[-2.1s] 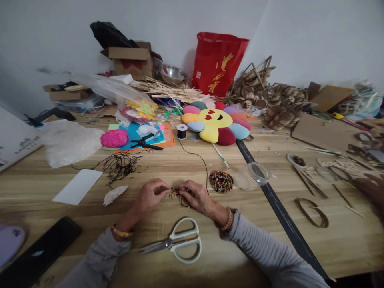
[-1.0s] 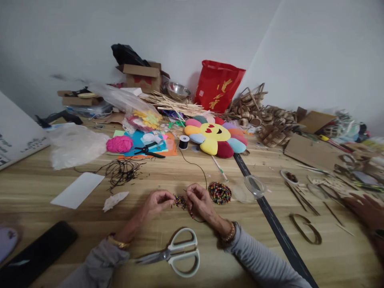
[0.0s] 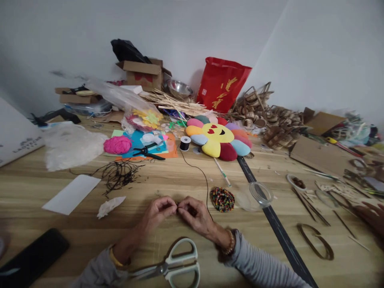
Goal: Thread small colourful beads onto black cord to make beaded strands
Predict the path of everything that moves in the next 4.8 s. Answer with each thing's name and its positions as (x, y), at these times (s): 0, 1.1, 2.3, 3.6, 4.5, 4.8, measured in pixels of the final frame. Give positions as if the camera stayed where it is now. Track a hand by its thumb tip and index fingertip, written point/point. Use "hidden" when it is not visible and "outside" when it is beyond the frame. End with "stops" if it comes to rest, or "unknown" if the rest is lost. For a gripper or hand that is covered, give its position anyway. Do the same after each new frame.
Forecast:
right hand: (180, 210)/(179, 210) (176, 218)/(177, 216) (183, 208)/(182, 212) stops

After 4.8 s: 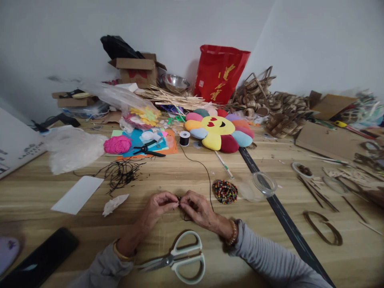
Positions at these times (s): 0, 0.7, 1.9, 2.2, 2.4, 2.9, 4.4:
left hand: (178, 206)/(176, 203) (179, 206)/(177, 203) (179, 207)/(177, 209) (179, 207)/(176, 208) (179, 206)/(176, 208) (173, 199)/(173, 202) (171, 204)/(173, 205)
right hand: (182, 204)/(181, 208) (182, 204)/(181, 208) (180, 212)/(183, 212) (180, 216)/(186, 212) (180, 209)/(181, 208) (181, 202)/(180, 205) (181, 201)/(181, 204)

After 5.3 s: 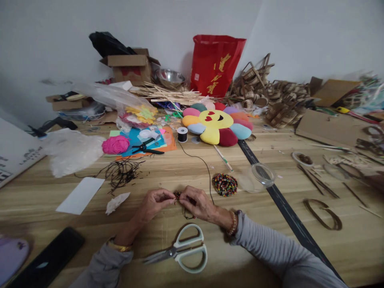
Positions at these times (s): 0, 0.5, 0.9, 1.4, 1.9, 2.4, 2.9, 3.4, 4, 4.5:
right hand: (181, 201)/(182, 204) (181, 200)/(182, 204) (181, 201)/(182, 204) (181, 201)/(182, 204) (181, 200)/(182, 204) (181, 200)/(182, 203) (181, 200)/(183, 203) (181, 202)/(182, 204) (179, 208)/(179, 204) (179, 209)/(180, 204)

